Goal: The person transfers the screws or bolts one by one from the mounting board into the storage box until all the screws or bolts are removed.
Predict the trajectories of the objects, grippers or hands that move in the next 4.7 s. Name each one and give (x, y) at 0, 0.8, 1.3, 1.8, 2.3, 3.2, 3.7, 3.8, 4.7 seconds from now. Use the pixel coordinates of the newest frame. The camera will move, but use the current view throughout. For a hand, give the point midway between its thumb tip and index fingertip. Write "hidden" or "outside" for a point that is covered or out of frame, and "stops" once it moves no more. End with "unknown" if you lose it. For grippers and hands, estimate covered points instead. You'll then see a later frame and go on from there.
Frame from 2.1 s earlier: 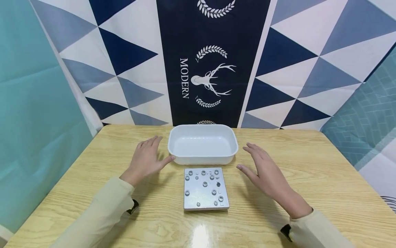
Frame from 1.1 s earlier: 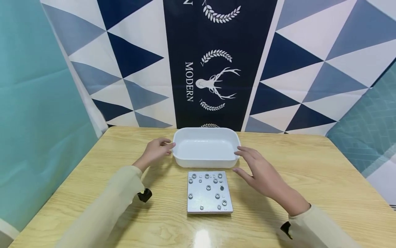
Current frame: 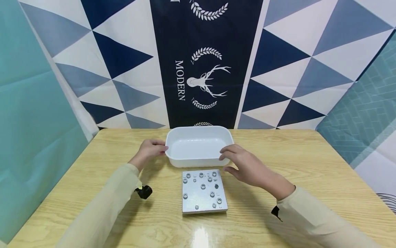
right hand: (229, 166) (221, 173) (218, 175) (221, 173) (219, 172) (220, 171) (221, 170) (221, 170) (221, 167)

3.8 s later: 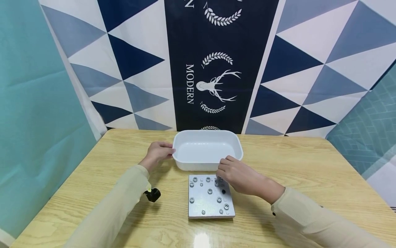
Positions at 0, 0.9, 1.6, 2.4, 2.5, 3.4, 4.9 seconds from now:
silver socket-head bolt: hidden (221, 176) (221, 166) (219, 153) (219, 152) (212, 142) hidden
right hand: (229, 175) (229, 172) (228, 162) (225, 149) (225, 148) (217, 139) (217, 161)

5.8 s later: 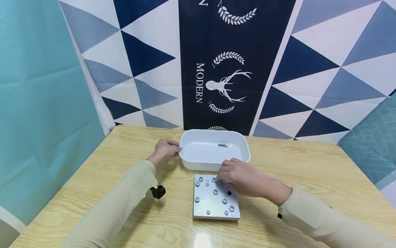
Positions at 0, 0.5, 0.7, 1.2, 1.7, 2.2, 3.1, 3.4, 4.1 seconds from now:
right hand: (228, 183) (227, 186) (227, 186) (226, 186) (226, 186) (228, 186) (233, 193) stops

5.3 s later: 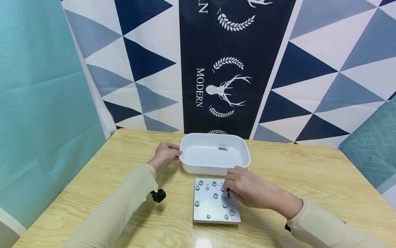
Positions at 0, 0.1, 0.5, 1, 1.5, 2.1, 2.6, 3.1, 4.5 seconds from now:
black bolt: (228, 194) (228, 192) (226, 179) (222, 164) (218, 152) (214, 147) (213, 144) (212, 143) (203, 153)
right hand: (234, 190) (234, 188) (232, 177) (228, 163) (223, 150) (220, 144) (219, 142) (218, 140) (222, 180)

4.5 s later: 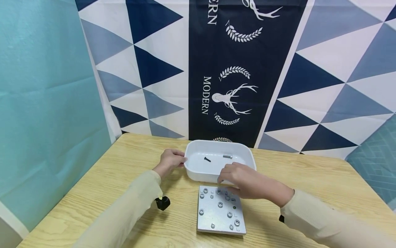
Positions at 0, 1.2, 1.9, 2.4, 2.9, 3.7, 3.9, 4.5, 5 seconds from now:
silver socket-head bolt: (237, 223) (237, 223) (237, 224) (237, 224) (236, 224) (236, 224) (237, 223) (236, 218) (237, 209)
right hand: (228, 187) (242, 225) (242, 226) (241, 226) (240, 227) (241, 226) (241, 225) (241, 221) (242, 210)

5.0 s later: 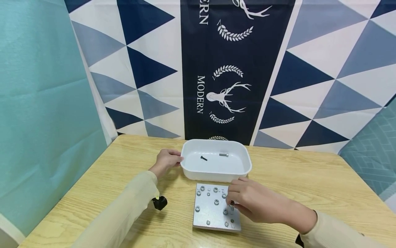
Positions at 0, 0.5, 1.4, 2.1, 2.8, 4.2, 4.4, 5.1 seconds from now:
silver socket-head bolt: (233, 205) (232, 199) (229, 177) (225, 162) (219, 152) (214, 156) stops
right hand: (237, 206) (237, 199) (235, 178) (230, 163) (224, 152) (222, 158) (224, 169) (228, 194)

